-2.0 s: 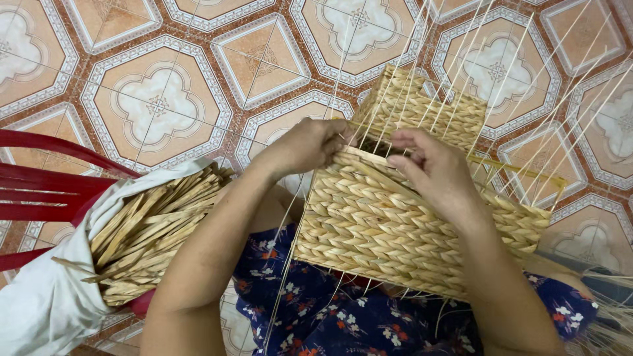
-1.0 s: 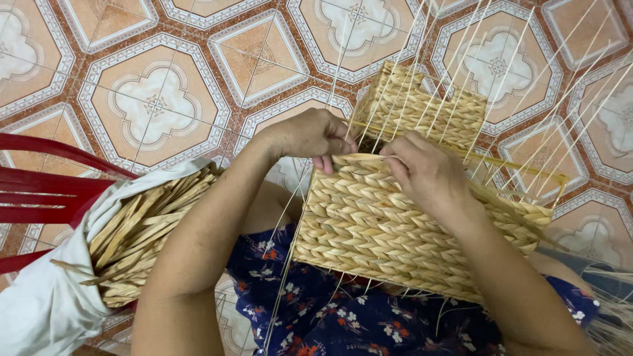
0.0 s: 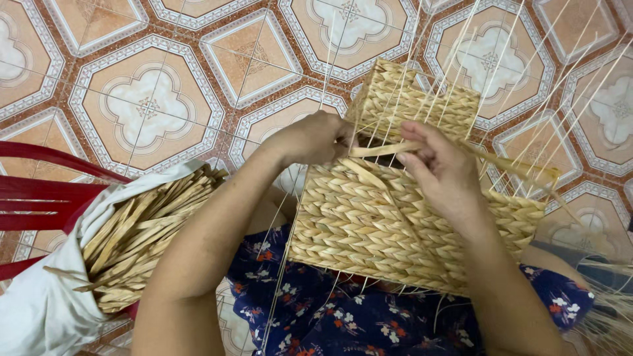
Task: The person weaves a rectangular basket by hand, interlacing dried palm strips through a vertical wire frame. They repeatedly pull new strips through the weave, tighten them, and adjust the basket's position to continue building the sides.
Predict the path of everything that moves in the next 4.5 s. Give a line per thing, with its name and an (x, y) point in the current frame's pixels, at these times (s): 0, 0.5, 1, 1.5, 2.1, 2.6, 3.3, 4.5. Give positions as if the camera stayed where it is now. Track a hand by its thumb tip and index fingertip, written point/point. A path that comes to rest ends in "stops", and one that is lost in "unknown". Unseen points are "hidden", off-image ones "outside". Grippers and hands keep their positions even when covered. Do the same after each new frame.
long dried palm strip: (465, 148) (399, 170) (401, 172) (393, 198) (406, 209) (399, 183) (480, 157) (451, 188)
tapered dried palm strip: (391, 203) (401, 208) (391, 151) (447, 153) (390, 168) (395, 171) (397, 187) (402, 179)
left hand: (350, 155)/(354, 154) (343, 124)/(343, 118) (365, 148)/(360, 145) (356, 143)/(358, 143) (372, 142)/(371, 153) (365, 157)/(366, 152) (373, 146)/(373, 146) (383, 161)/(380, 163)
right hand: (402, 159)/(400, 138) (400, 180)/(411, 182) (403, 155)/(404, 148) (402, 142)/(393, 142) (401, 176)/(405, 166) (406, 191)/(408, 181) (422, 149)/(411, 148) (461, 198)/(452, 192)

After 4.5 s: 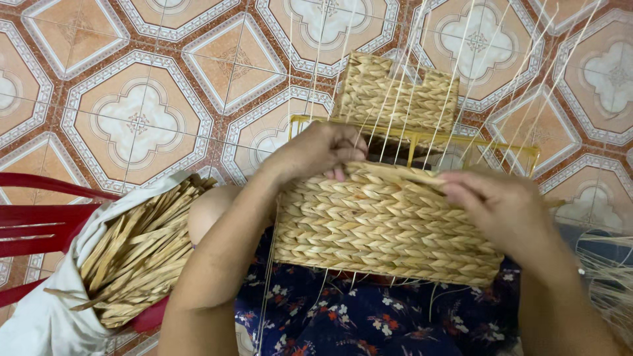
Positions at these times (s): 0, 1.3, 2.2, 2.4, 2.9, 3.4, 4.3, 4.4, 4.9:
long dried palm strip: (430, 180) (398, 190) (401, 190) (395, 189) (385, 193) (409, 201) (377, 183) (376, 179) hidden
tapered dried palm strip: (381, 175) (394, 168) (447, 146) (447, 146) (435, 162) (422, 177) hidden hidden hidden
dried palm strip with brown tip: hidden hidden (130, 227) (145, 194) (377, 217) (408, 205) (462, 185) (464, 185) (481, 201)
left hand: (360, 159)/(358, 160) (375, 139)/(382, 140) (146, 223)/(144, 223) (148, 205)/(144, 207) (371, 208)/(373, 199) (363, 156)/(360, 150) (361, 152)/(357, 146) (361, 150)/(358, 142) (370, 157)/(364, 152)
right hand: (437, 190)/(429, 184) (408, 178)/(411, 178) (466, 205)/(458, 191) (431, 203)/(425, 190) (528, 168)/(514, 173) (555, 168)/(553, 168) (371, 174)/(387, 166) (378, 195)/(390, 177) (392, 155)/(389, 151)

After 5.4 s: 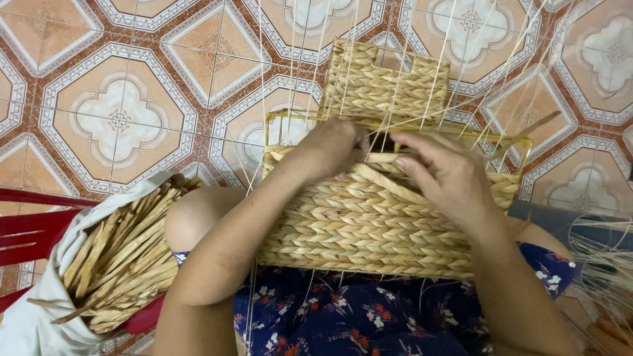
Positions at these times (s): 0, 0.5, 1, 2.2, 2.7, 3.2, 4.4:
dried palm strip with brown tip: (401, 188) (396, 184) (474, 111) (415, 194) (507, 110) (371, 82) (505, 165)
left hand: (360, 153)/(358, 158) (354, 137)/(357, 127) (378, 146)/(368, 151) (366, 138)/(367, 130) (404, 178)/(388, 176) (391, 151)/(386, 146) (385, 158)/(394, 150)
right hand: (403, 164)/(400, 148) (389, 193)/(401, 177) (393, 171)/(390, 160) (418, 176)/(425, 170) (419, 145)/(431, 137) (417, 149)/(411, 133) (502, 187)/(510, 176)

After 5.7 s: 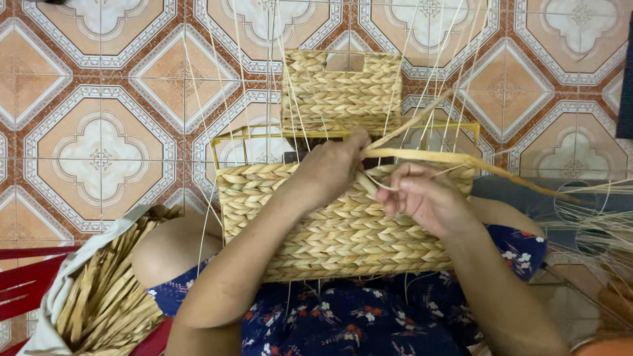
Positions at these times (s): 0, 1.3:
dried palm strip with brown tip: (410, 121) (405, 185)
right hand: (405, 175)/(394, 177) (416, 131)/(408, 127)

